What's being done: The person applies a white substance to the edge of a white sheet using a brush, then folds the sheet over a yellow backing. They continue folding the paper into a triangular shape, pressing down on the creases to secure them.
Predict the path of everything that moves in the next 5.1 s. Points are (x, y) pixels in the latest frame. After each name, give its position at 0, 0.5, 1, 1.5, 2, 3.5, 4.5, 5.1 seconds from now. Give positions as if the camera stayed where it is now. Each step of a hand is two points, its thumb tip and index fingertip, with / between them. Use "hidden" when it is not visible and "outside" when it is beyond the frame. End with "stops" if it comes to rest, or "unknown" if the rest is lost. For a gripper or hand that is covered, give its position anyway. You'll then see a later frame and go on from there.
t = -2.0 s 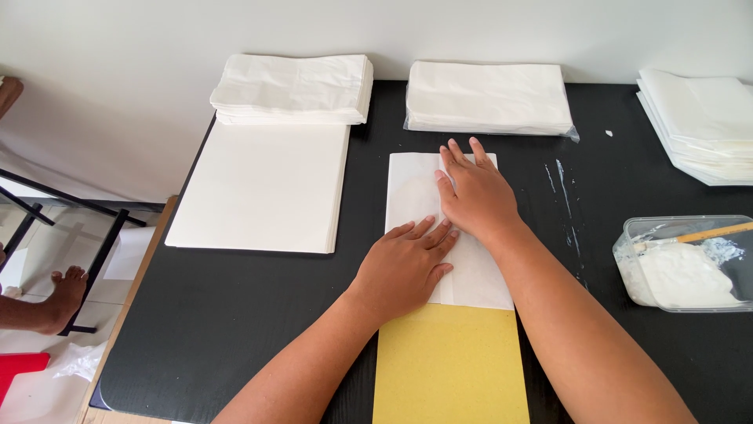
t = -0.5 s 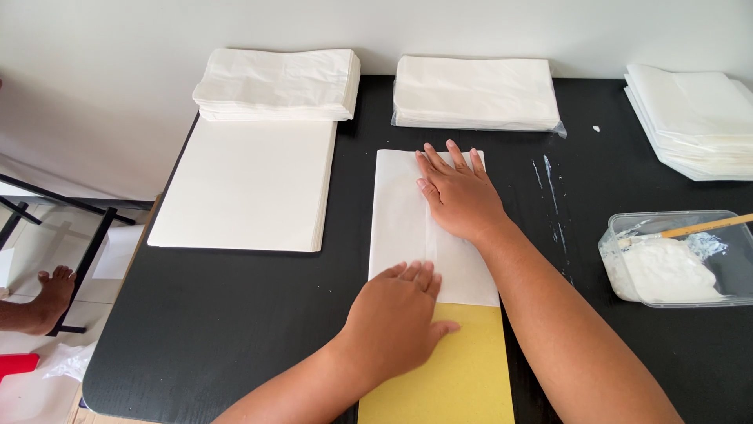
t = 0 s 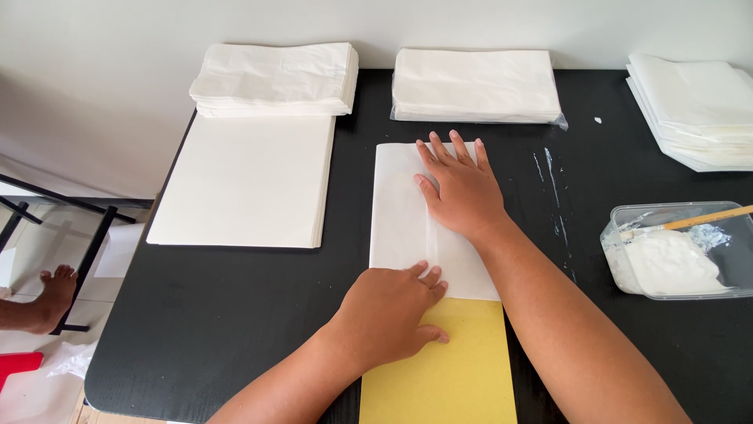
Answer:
left hand: (445, 334)/(442, 284) (460, 332)/(441, 285) (466, 325)/(432, 294) (424, 278)/(437, 285) (437, 240)/(439, 202) (463, 171)/(438, 133) (409, 161)/(400, 151) (405, 195)/(364, 171)
right hand: (422, 177)/(420, 145) (413, 177)/(417, 152) (428, 171)/(450, 132) (447, 306)/(446, 287) (437, 319)/(436, 277) (436, 321)/(434, 274) (440, 321)/(438, 274) (482, 276)/(494, 260)

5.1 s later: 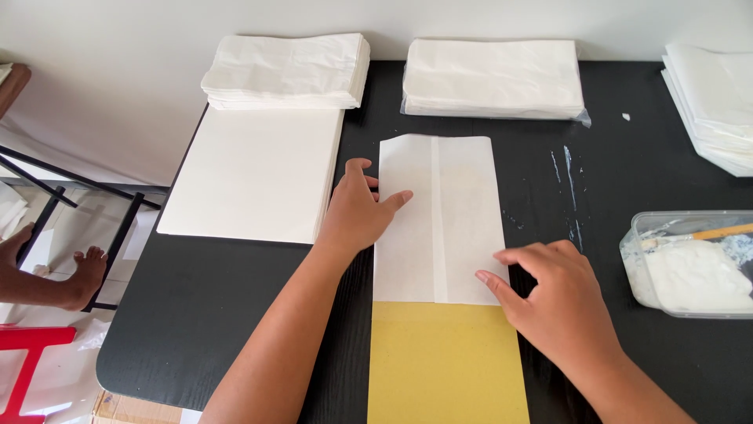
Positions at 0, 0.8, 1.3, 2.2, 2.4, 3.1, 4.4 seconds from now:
white paper sheet: (438, 218) (471, 236) (464, 242) stops
yellow cardboard backing: (446, 362) (464, 383) (464, 391) (464, 379) stops
left hand: (407, 193)/(367, 167) (420, 193)/(420, 187) (425, 215)/(429, 194) (427, 212)/(423, 187) (426, 212)/(425, 189) (433, 217)/(427, 188) (425, 209)/(431, 188)
right hand: (483, 280)/(498, 264) (518, 247)/(542, 218) (514, 257)/(517, 223) (498, 210)/(504, 196) (498, 210)/(503, 196) (480, 214)/(489, 190) (489, 209)/(489, 201)

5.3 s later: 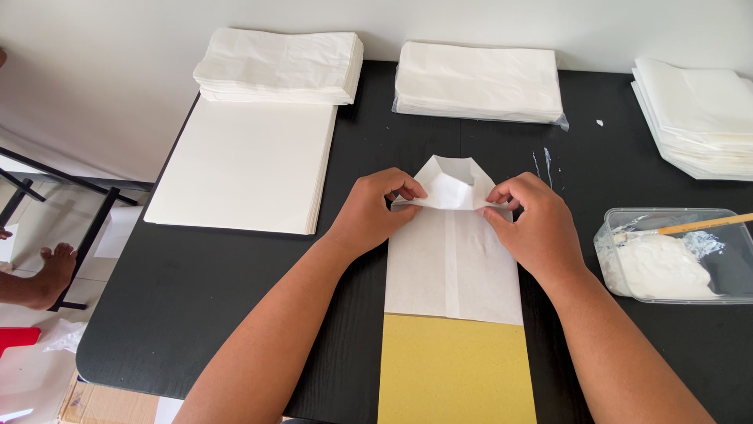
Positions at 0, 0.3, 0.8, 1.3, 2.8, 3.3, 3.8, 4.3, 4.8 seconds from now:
white paper sheet: (452, 241) (454, 246) (453, 245) (458, 248) (459, 252) (462, 252) (461, 266) (456, 237) (455, 240)
yellow cardboard backing: (455, 371) (459, 373) (460, 375) (460, 375) (460, 375) (464, 379) (477, 392) (461, 370) (457, 368)
left hand: (416, 210)/(422, 194) (418, 224)/(422, 191) (414, 229)/(420, 194) (426, 221)/(423, 203) (437, 226)/(447, 176) (449, 206)/(444, 208) (442, 243)/(459, 220) (416, 214)/(417, 205) (423, 229)/(430, 220)
right hand: (489, 212)/(491, 203) (489, 223)/(492, 213) (501, 227)/(496, 216) (469, 220)/(473, 190) (500, 236)/(500, 231) (505, 232)/(505, 237) (503, 235)/(500, 229) (501, 213)/(501, 212) (499, 224)/(496, 226)

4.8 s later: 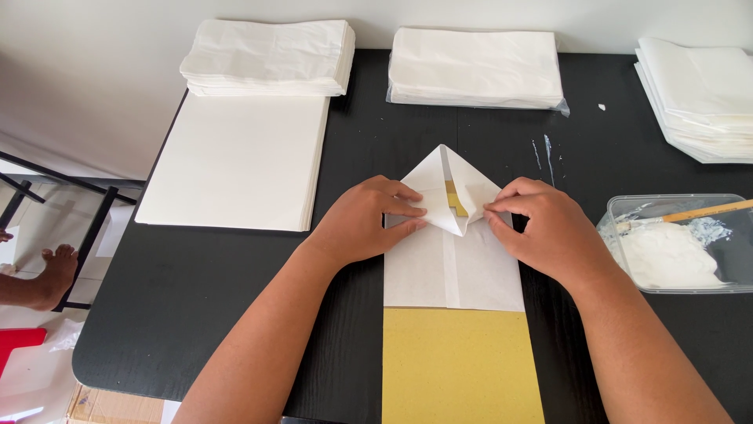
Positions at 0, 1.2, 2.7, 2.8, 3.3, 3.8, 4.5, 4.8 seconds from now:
left hand: (417, 223)/(425, 213) (431, 213)/(440, 192) (445, 177)/(467, 155) stops
right hand: (495, 216)/(492, 219) (469, 218)/(464, 184) (469, 248)/(468, 205) (470, 247)/(468, 204) (464, 255)/(484, 193) (490, 234)/(468, 226) (485, 222)/(478, 223) (474, 236)/(465, 233)

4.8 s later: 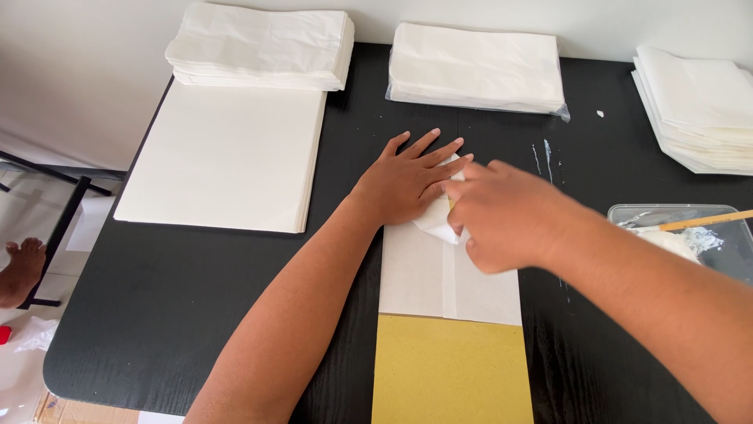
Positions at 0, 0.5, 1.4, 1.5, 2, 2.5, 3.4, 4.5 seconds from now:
left hand: (448, 181)/(466, 161) (450, 179)/(467, 155) (445, 216)/(458, 198) (445, 251)/(463, 219) (428, 208)/(433, 201) (429, 213)/(437, 200) (442, 259)/(450, 211) (445, 253)/(453, 239)
right hand: (477, 241)/(467, 237) (511, 259)/(479, 213) (487, 269)/(476, 223) (489, 257)/(490, 214) (499, 219)/(491, 210) (501, 215)/(491, 212) (497, 252)/(477, 228) (482, 267)/(462, 229)

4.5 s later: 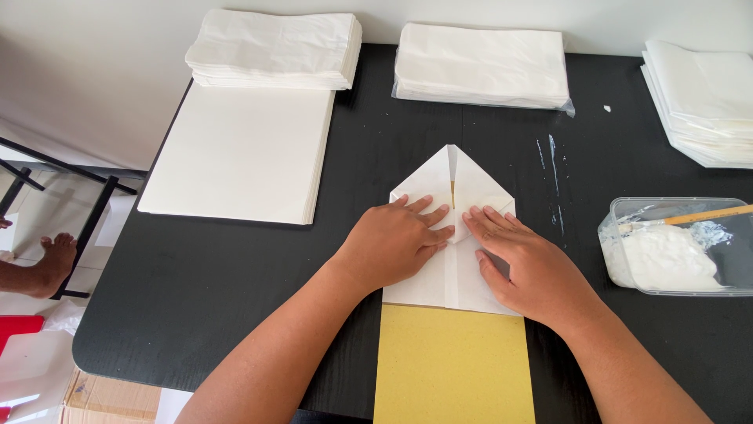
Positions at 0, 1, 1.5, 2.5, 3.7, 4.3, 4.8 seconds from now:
left hand: (443, 245)/(452, 231) (442, 258)/(450, 245) (442, 257)/(447, 245) (420, 223)/(442, 211) (470, 162)/(465, 131) (456, 182)/(460, 151) (453, 182)/(456, 149)
right hand: (480, 258)/(461, 221) (479, 259)/(455, 231) (472, 266)/(450, 242) (465, 275)/(442, 249) (462, 274)/(441, 250) (476, 239)/(476, 187) (479, 212)/(488, 184)

